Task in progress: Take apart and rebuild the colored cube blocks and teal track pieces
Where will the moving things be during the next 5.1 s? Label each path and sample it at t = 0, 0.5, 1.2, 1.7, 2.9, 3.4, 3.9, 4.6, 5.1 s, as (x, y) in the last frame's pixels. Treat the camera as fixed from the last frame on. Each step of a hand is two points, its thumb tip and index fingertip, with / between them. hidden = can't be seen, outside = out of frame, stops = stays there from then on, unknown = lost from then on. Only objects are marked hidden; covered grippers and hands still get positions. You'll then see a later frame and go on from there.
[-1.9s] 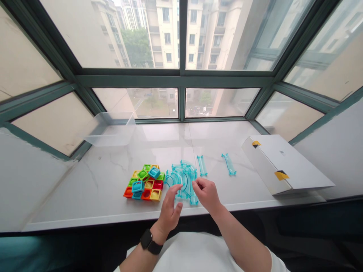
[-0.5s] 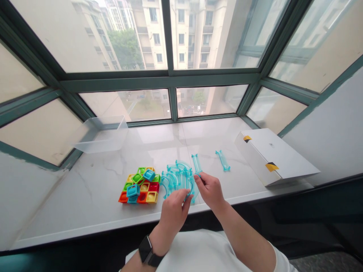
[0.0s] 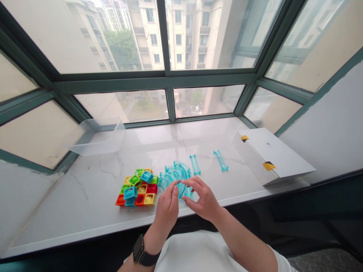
curved teal track piece: (184, 180) (187, 178) (211, 167) (214, 160) (209, 162) stops
left hand: (177, 187)/(181, 183) (185, 188)/(187, 178) (176, 196)/(175, 185) (175, 196)/(174, 184) (176, 196)/(176, 186) (176, 197)/(176, 186) (175, 198)/(174, 185) (172, 201)/(170, 188) (176, 201)/(175, 189)
right hand: (186, 196)/(182, 183) (192, 193)/(188, 188) (214, 182)/(211, 181) (214, 172)/(213, 171) (210, 171)/(208, 168) (211, 175)/(210, 172) (194, 185)/(191, 183) (175, 194)/(171, 189) (178, 183)/(178, 184)

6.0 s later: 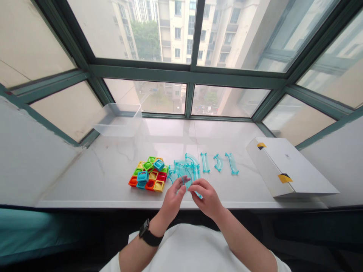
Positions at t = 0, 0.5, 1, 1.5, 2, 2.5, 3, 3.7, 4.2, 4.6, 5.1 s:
curved teal track piece: (187, 178) (190, 180) (194, 187) (198, 187) (212, 186) (219, 171) (220, 160) stops
left hand: (184, 185)/(187, 178) (188, 186)/(190, 183) (194, 192)/(196, 193) (196, 195)/(196, 202) (207, 194)/(210, 192) (216, 175)/(217, 175) (219, 164)/(219, 164) (215, 165)/(215, 164) stops
right hand: (193, 191)/(187, 191) (197, 186)/(195, 179) (197, 178)/(200, 188) (201, 178)/(206, 190) (216, 176)/(218, 183) (224, 178)/(223, 170) (225, 169)/(222, 167) (222, 167)/(219, 165) stops

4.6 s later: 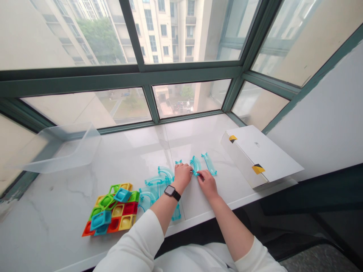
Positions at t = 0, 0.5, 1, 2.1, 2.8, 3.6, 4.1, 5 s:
long sloped teal track piece: hidden hidden hidden (174, 202) (174, 202) (174, 203) (172, 205) (155, 210)
left hand: (192, 173)/(192, 172) (191, 172)/(192, 172) (191, 172)/(192, 172) (146, 226)/(147, 233) (155, 226)/(159, 219) (174, 224)/(178, 224) (168, 226)/(175, 229) (129, 237)/(126, 225)
right hand: (200, 176)/(196, 173) (200, 176)/(196, 173) (200, 176)/(196, 173) (180, 211)/(177, 199) (180, 203)/(177, 202) (178, 202)/(176, 200) (177, 205)/(175, 202) (179, 212)/(173, 203)

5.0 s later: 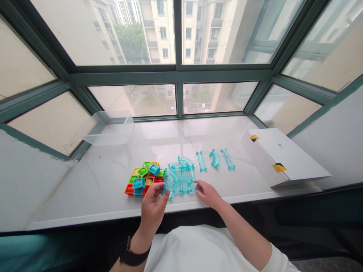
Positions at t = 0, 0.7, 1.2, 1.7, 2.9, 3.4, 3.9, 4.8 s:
long sloped teal track piece: (180, 184) (181, 180) (185, 186) (187, 183) (185, 173) (196, 168) (215, 163) (228, 156)
left hand: (168, 191)/(164, 184) (166, 186)/(166, 180) (179, 195)/(180, 184) (181, 192)/(183, 191) (187, 185)/(185, 177) (203, 182)/(199, 174) (221, 178)/(217, 169) (220, 201)/(223, 190)
right hand: (198, 191)/(193, 184) (197, 182)/(194, 176) (198, 179)/(196, 184) (200, 179)/(197, 175) (193, 194)/(189, 183) (203, 186)/(201, 179) (220, 179)/(221, 170) (230, 164)/(232, 159)

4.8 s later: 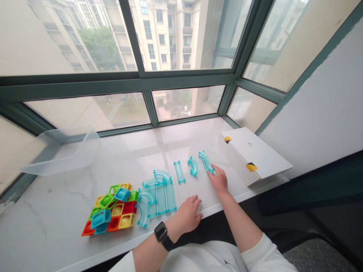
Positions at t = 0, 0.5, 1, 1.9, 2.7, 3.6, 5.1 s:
straight teal track piece: (171, 196) (171, 196) (171, 196) (171, 196) (173, 202) (161, 201) (162, 205)
left hand: (201, 217)/(203, 202) (200, 217)/(203, 206) (200, 219)/(204, 207) (160, 217)/(164, 205) (160, 215)/(163, 201) (164, 209)/(166, 214) (167, 211)/(170, 220)
right hand: (209, 171)/(211, 165) (208, 170)/(209, 164) (208, 171)/(209, 165) (175, 214)/(171, 211) (185, 212)/(181, 213) (171, 216)/(166, 207) (167, 206)/(165, 206)

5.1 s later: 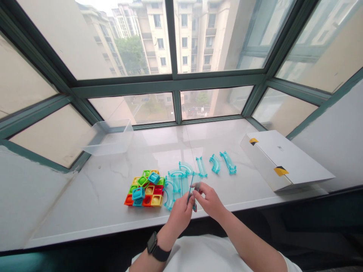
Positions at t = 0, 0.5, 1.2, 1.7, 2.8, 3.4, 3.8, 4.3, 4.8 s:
straight teal track piece: (191, 189) (197, 191) (186, 186) (190, 183) (202, 165) stops
left hand: (194, 195)/(196, 204) (196, 199)/(197, 209) (188, 190)/(190, 200) (189, 186)/(195, 195) (201, 178)/(202, 177) stops
right hand: (194, 191)/(192, 191) (203, 177)/(198, 193) (193, 199)/(192, 184) (199, 200)/(193, 199) (209, 177)/(205, 173) (208, 175)/(204, 170) stops

